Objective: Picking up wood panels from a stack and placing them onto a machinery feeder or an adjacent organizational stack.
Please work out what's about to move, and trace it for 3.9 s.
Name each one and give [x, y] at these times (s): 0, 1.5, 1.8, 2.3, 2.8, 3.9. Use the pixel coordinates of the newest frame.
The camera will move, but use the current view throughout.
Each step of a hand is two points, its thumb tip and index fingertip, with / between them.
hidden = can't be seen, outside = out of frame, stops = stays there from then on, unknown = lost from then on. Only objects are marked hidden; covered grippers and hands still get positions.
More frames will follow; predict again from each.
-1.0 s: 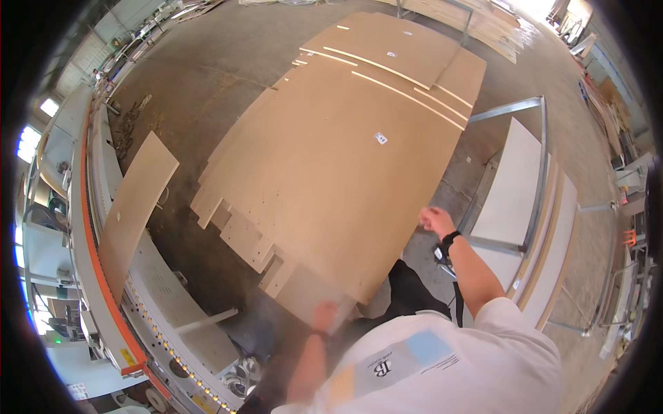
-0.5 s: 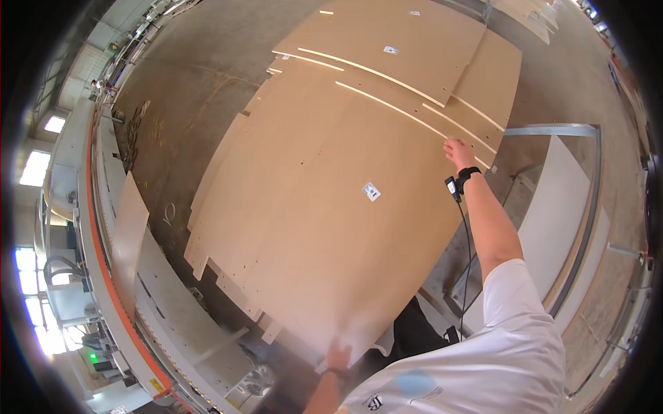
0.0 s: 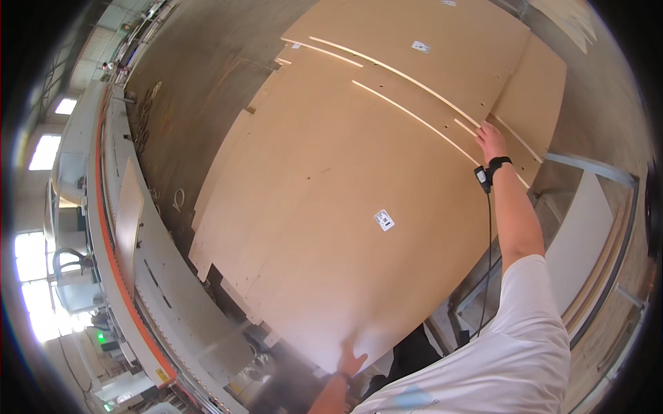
small brown wood panel with white label: [420, 52] [314, 270] [264, 355] [255, 390] [238, 386] [201, 344]
left hand: [367, 352]/[352, 333] [317, 346]/[320, 330] [277, 396]/[278, 385] outside outside [213, 393]/[210, 385]
right hand: [484, 121]/[480, 122] [440, 321]/[431, 310] [368, 395]/[357, 377] [295, 405]/[301, 395] [259, 396]/[265, 385] [201, 349]/[206, 344]

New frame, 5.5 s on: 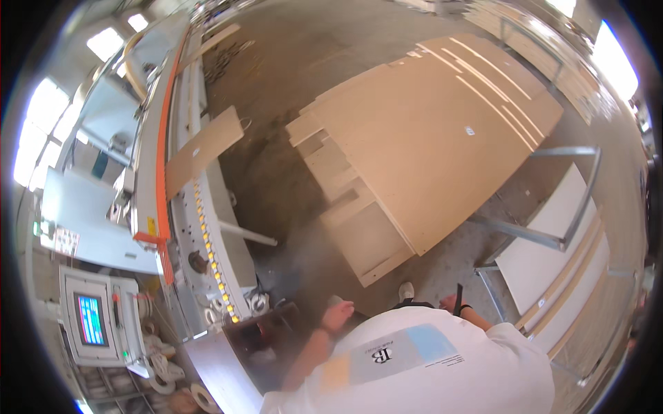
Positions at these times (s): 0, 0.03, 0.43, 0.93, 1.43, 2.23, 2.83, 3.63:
left hand: [352, 308]/[352, 304] [349, 306]/[350, 302] [300, 299]/[303, 295] [256, 260]/[261, 255] [228, 175]/[231, 174] [238, 88]/[240, 90] [269, 76]/[269, 78] [367, 23]/[368, 23]
right hand: [440, 302]/[441, 301] [440, 299]/[441, 298] [368, 269]/[372, 271] [336, 231]/[339, 236] [291, 152]/[293, 155] [304, 121]/[301, 125] [332, 55]/[335, 58] [385, 52]/[382, 55]

